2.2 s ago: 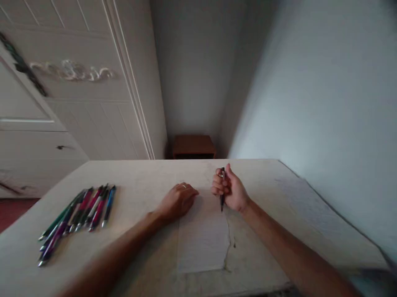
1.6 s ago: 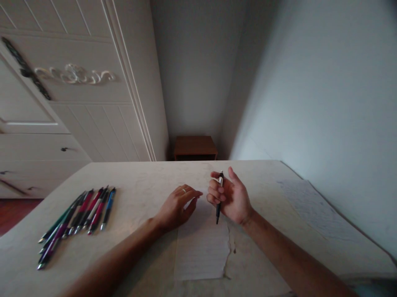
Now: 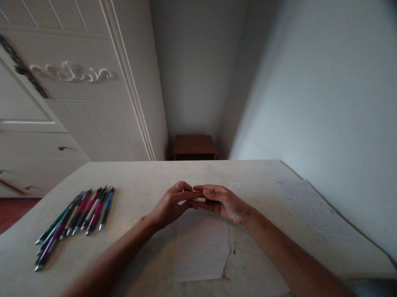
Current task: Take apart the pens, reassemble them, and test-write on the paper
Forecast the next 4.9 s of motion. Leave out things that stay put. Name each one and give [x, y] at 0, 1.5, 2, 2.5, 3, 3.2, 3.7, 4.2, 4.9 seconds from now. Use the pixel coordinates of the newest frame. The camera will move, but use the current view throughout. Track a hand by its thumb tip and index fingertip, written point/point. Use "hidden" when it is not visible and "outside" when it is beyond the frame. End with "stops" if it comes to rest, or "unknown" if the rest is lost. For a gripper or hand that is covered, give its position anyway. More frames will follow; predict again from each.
white pen barrel with black clip: [198, 200] [186, 193] [188, 195] [189, 187] [189, 183] [191, 179] [193, 182] [189, 182] [187, 178]
black pen grip section: [210, 201] [202, 189] [200, 192] [204, 184] [204, 181] [207, 178] [208, 178] [205, 180] [202, 179]
left hand: [196, 202]/[202, 196] [195, 194]/[193, 194] [196, 197]/[196, 197] [194, 195]/[189, 178] [182, 177]/[185, 176] [187, 183]/[185, 175] [182, 179]/[185, 182] [179, 175]/[177, 192] [181, 177]/[181, 178]
right hand: [203, 192]/[195, 190] [207, 183]/[211, 197] [204, 185]/[208, 200] [211, 179]/[213, 191] [210, 183]/[209, 183] [214, 177]/[212, 184] [214, 177]/[212, 182] [213, 179]/[211, 183] [225, 177]/[226, 178]

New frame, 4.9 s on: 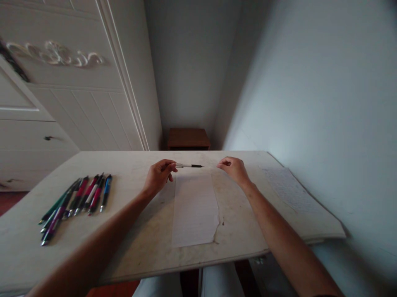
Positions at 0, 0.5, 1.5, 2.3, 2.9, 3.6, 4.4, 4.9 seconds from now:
white pen barrel with black clip: [182, 165] [183, 168] [189, 171] [188, 173] [187, 175] [188, 172] stops
black pen grip section: [196, 166] [196, 170] [201, 175] stops
left hand: [177, 164]/[176, 165] [178, 165]/[177, 165] [182, 171]/[182, 169] [180, 171]/[177, 176] [180, 167]/[174, 183] [176, 166]/[175, 182] [185, 173]/[181, 164] [183, 171]/[180, 165]
right hand: [217, 165]/[218, 166] [218, 169]/[214, 168] [201, 172]/[199, 175] [199, 174]/[199, 180] [199, 174]/[197, 178] [202, 172]/[199, 177] stops

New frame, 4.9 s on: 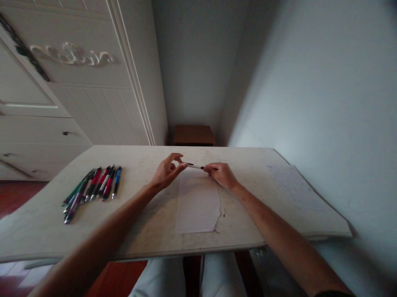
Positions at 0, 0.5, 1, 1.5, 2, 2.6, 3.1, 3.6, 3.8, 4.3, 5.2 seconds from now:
white pen barrel with black clip: [192, 165] [190, 167] [189, 168] [191, 167] [190, 171] [189, 172] [188, 172] [191, 169] [189, 170] [186, 168] [184, 166]
black pen grip section: [203, 167] [202, 168] [202, 169] [204, 168] [203, 170] [203, 170] [202, 171] [204, 168] [205, 169] [211, 168] [214, 165]
left hand: [187, 164]/[184, 159] [184, 162]/[183, 166] [183, 160]/[179, 175] [187, 164]/[184, 171] [191, 172]/[187, 167] [189, 167]/[188, 165] [187, 164]/[186, 168] [188, 166]/[187, 172] [186, 163]/[187, 169] [187, 169]/[185, 168] [185, 164]/[184, 165]
right hand: [205, 168]/[202, 171] [204, 168]/[201, 172] [203, 169]/[201, 173] [203, 169]/[203, 171] [202, 172]/[202, 172] [202, 173]/[202, 173] [202, 173]/[202, 173] [205, 169]/[204, 172] [205, 171]/[204, 171] [211, 171]/[212, 169] [215, 166]/[214, 164]

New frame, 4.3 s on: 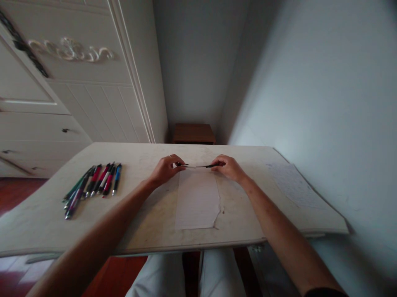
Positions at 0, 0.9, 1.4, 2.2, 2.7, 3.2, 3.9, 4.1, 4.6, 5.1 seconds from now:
right hand: [210, 168]/[212, 166] [215, 164]/[214, 162] [209, 166]/[207, 164] [208, 167]/[201, 168] [212, 166]/[206, 168] [211, 167]/[205, 166] [214, 165]/[208, 167] [217, 165]/[208, 168] [213, 167]/[205, 161] [212, 170]/[205, 160]

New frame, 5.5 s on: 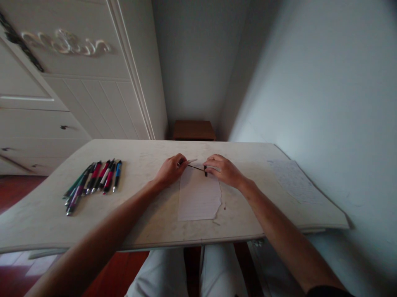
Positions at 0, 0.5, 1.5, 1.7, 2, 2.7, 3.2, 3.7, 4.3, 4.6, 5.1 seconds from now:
white pen barrel with black clip: [187, 162] [187, 161] [186, 159] [183, 159] [181, 160] [182, 160] [183, 163] [182, 163] [182, 158] [182, 155] [188, 168]
left hand: [187, 162]/[187, 163] [188, 162]/[187, 164] [185, 160]/[185, 161] [183, 158]/[183, 158] [180, 159]/[182, 157] [181, 160]/[184, 155] [182, 164]/[186, 163] [183, 165]/[185, 164] [181, 161]/[181, 162] [183, 159]/[186, 155] [190, 170]/[192, 168]
right hand: [206, 169]/[201, 167] [203, 170]/[203, 172] [208, 167]/[202, 167] [209, 167]/[203, 166] [207, 168]/[202, 167] [228, 147]/[224, 146] [205, 168]/[204, 166] [203, 170]/[200, 166] [203, 170]/[200, 166] [202, 169]/[198, 166] [196, 169]/[194, 169]

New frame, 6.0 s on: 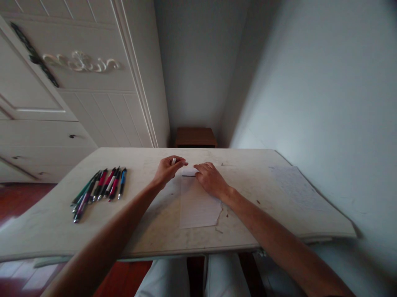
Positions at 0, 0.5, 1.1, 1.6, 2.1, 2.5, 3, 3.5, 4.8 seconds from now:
white pen barrel with black clip: [174, 161] [172, 160] [170, 158] [169, 160] [172, 161] [174, 162] [179, 165] [180, 167] [185, 170]
thin ink refill: [190, 176] [188, 177] [201, 163] [197, 160] [197, 160] [197, 162] [198, 164] [198, 164] [195, 168]
left hand: [187, 161]/[185, 163] [184, 159]/[183, 162] [180, 155]/[180, 160] [183, 158]/[181, 159] [186, 159]/[184, 160] [187, 160]/[185, 161] [190, 165]/[188, 165] [190, 168]/[188, 161] [186, 171]/[192, 167]
right hand: [196, 175]/[194, 176] [192, 175]/[193, 175] [205, 164]/[204, 166] [205, 162]/[203, 164] [207, 162]/[203, 164] [206, 163]/[203, 165] [206, 164]/[201, 165] [206, 163]/[202, 165] [201, 168]/[197, 167]

